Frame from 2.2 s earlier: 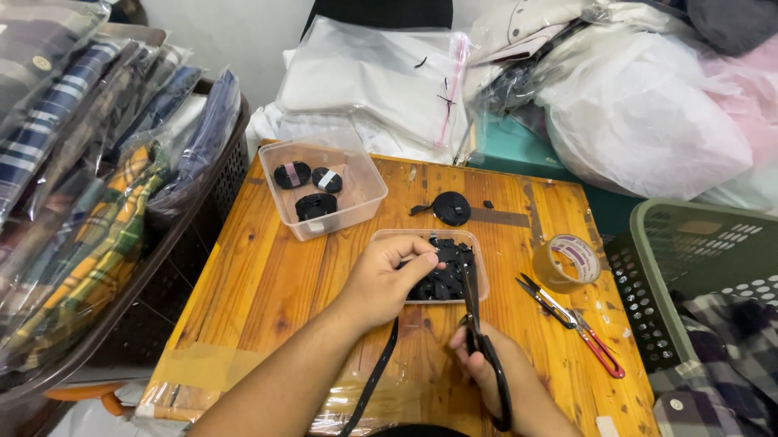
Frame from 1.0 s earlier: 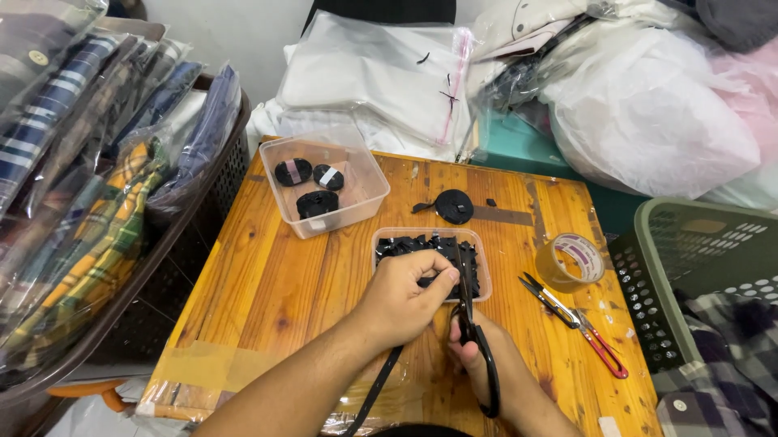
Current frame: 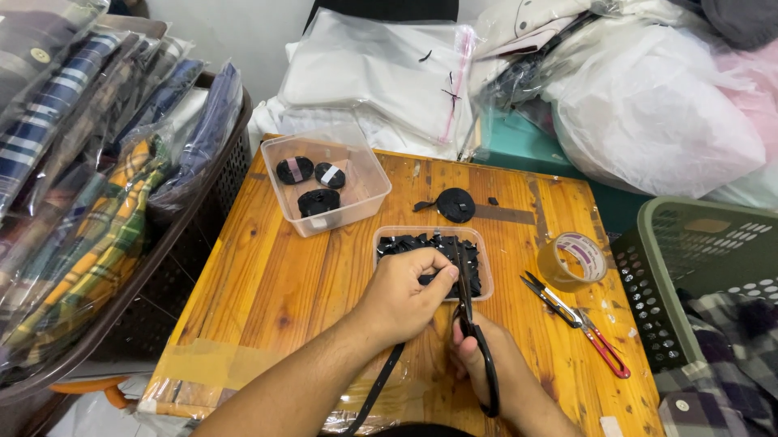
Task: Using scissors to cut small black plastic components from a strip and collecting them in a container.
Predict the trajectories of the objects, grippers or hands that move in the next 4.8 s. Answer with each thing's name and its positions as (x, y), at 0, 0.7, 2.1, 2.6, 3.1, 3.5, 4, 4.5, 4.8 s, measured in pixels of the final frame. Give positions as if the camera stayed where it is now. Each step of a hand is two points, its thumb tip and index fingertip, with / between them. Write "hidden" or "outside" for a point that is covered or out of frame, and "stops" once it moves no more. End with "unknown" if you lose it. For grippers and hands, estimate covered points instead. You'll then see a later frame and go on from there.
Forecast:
right hand: (470, 342)/(464, 352) (463, 336)/(465, 353) (481, 354)/(465, 351) (485, 351)/(461, 350) (482, 349)/(459, 348) (476, 348)/(460, 349) (475, 346)/(462, 352) (469, 343)/(463, 356) (456, 338)/(464, 354)

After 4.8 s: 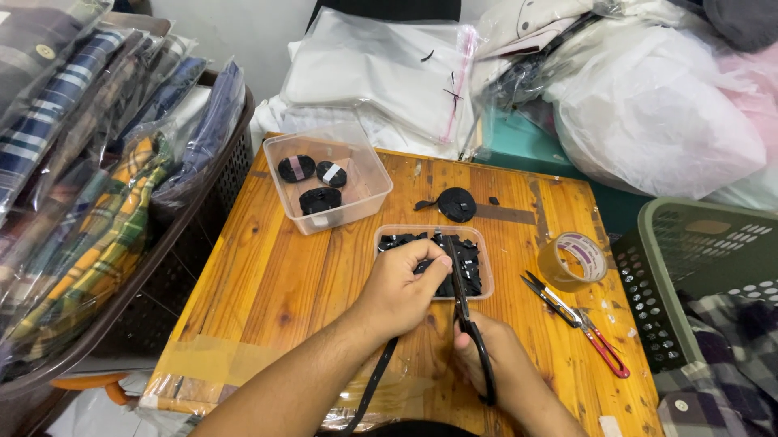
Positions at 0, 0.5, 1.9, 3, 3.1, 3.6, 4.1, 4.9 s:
large black scissors: (464, 316) (480, 314) (563, 295) (549, 303) (545, 305) (521, 312) (472, 328) (463, 323)
long black strip: (378, 370) (377, 370) (420, 255) (455, 300) (453, 304) (424, 269) (418, 267) (423, 274)
left hand: (446, 258)/(446, 277) (426, 262)/(428, 276) (403, 257)/(429, 245) (475, 306)/(465, 313) (472, 309)/(463, 317) (450, 263)/(456, 283) (443, 257)/(450, 276) (446, 267)/(446, 289)
right hand: (457, 335)/(465, 351) (488, 333)/(467, 340) (517, 300)/(531, 304) (496, 311)/(514, 316) (493, 311)/(511, 318) (520, 353)/(489, 323) (475, 355)/(464, 353) (465, 352)/(459, 352)

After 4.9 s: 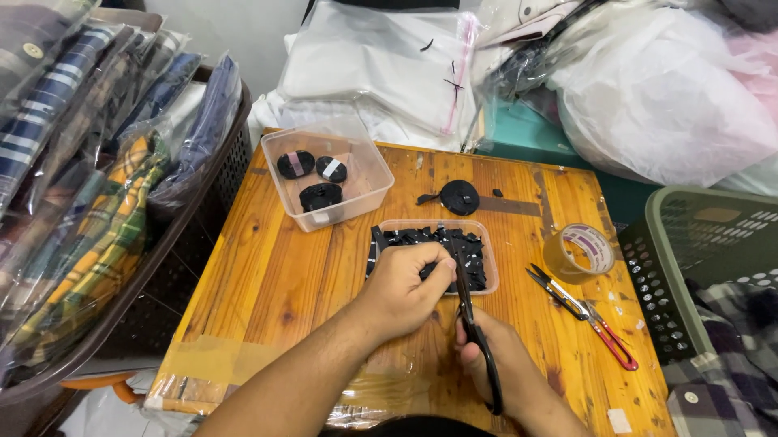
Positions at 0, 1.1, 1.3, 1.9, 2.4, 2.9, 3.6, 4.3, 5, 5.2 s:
large black scissors: (468, 319) (466, 317) (478, 315) (536, 292) (549, 284) (539, 283) (476, 323) (472, 321) (483, 316) (489, 312)
long black strip: (427, 271) (426, 268) (431, 271) (473, 295) (469, 302) (430, 272) (426, 268) (427, 268) (419, 267) (435, 263)
left hand: (450, 262)/(450, 286) (446, 260)/(447, 282) (454, 264)/(455, 284) (469, 301)/(450, 322) (459, 302)/(449, 324) (456, 274)/(458, 291) (454, 261)/(460, 280) (453, 264)/(455, 282) (443, 256)/(443, 281) (430, 265)/(435, 280)
right hand: (470, 349)/(464, 348) (456, 343)/(472, 350) (458, 340)/(471, 342) (480, 306)/(505, 313) (498, 303)/(516, 307) (498, 307)/(508, 306) (473, 359)/(466, 343) (472, 353)/(466, 349) (480, 345)/(471, 344) (492, 339)/(475, 338)

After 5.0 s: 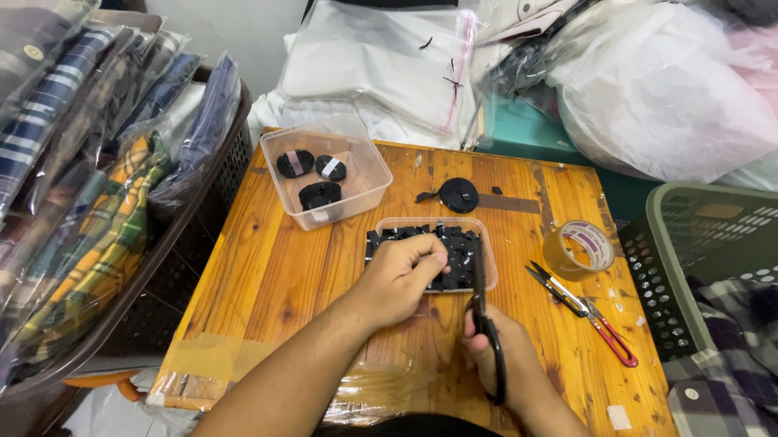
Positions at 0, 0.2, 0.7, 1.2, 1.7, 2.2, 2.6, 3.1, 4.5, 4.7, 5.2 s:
large black scissors: (480, 313) (487, 309) (478, 315) (471, 320) (468, 316) (467, 314) (467, 314) (465, 313) (541, 279) (537, 279) (500, 308)
long black strip: (416, 265) (432, 260) (413, 248) (412, 259) (418, 266) (418, 266) (418, 265) (417, 263) (352, 372) (355, 372) (359, 369)
left hand: (440, 253)/(440, 278) (427, 262)/(432, 277) (429, 243)/(449, 235) (439, 252)/(450, 232) (445, 258)/(440, 242) (445, 257)/(434, 248) (444, 255)/(432, 247) (443, 253)/(432, 245) (440, 298)/(435, 312) (454, 310)/(446, 319) (437, 250)/(443, 266)
right hand: (477, 342)/(469, 341) (489, 336)/(473, 335) (482, 348)/(472, 343) (479, 354)/(468, 346) (476, 349)/(465, 345) (473, 347)/(466, 347) (469, 344)/(466, 348) (458, 341)/(472, 349) (494, 305)/(513, 305) (492, 306)/(511, 306) (510, 341)/(479, 332)

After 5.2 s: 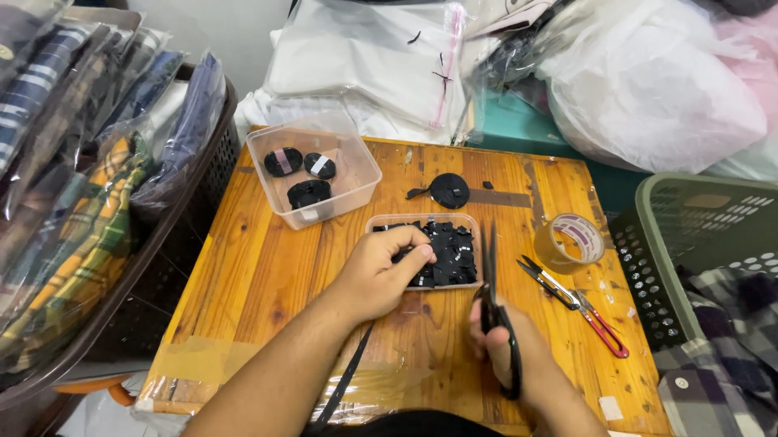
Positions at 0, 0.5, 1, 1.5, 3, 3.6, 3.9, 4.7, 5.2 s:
large black scissors: (491, 303) (463, 319) (459, 318) (457, 317) (507, 279) (546, 274) (538, 276) (463, 317) (457, 313)
left hand: (427, 246)/(433, 263) (437, 255)/(441, 273) (435, 258)/(436, 276) (434, 257)/(434, 276) (430, 276)/(443, 280) (438, 284)/(446, 286) (454, 296)/(448, 307) (423, 238)/(430, 251) (434, 252)/(430, 273)
right hand: (501, 336)/(471, 327) (473, 362)/(459, 348) (464, 358)/(457, 350) (457, 352)/(458, 351) (459, 302)/(476, 301) (492, 287)/(507, 284) (485, 291)/(500, 287) (465, 351)/(457, 343) (457, 350)/(457, 344)

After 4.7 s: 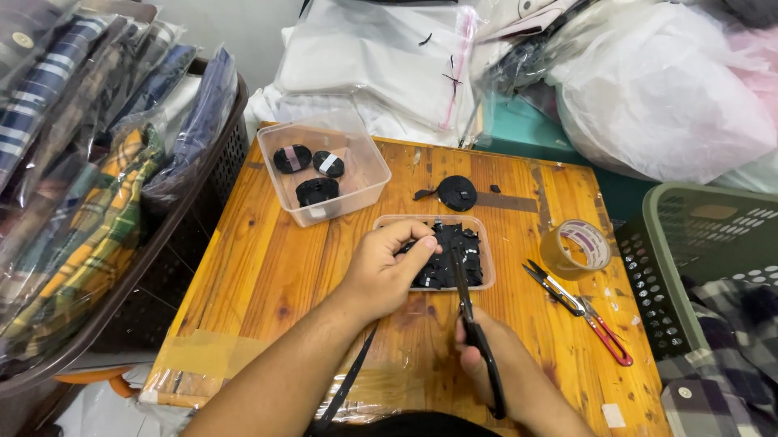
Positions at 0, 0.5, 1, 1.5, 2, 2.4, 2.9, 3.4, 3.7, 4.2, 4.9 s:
large black scissors: (469, 319) (463, 315) (461, 314) (460, 312) (505, 295) (520, 265) (536, 263) (496, 317) (475, 319) (466, 310) (463, 305)
left hand: (432, 239)/(439, 253) (443, 254)/(438, 274) (442, 254)/(438, 273) (439, 252)/(437, 271) (425, 261)/(438, 275) (435, 279)/(441, 294) (446, 282)/(449, 294) (437, 256)/(446, 273) (444, 257)/(450, 277) (439, 250)/(445, 269) (437, 251)/(444, 268)
right hand: (472, 353)/(462, 346) (464, 353)/(462, 346) (462, 346)/(461, 349) (452, 345)/(465, 350) (466, 304)/(480, 313) (465, 283)/(490, 284) (477, 278)/(502, 275) (505, 335)/(473, 335) (476, 347)/(466, 349) (470, 339)/(464, 340) (468, 334)/(465, 339)

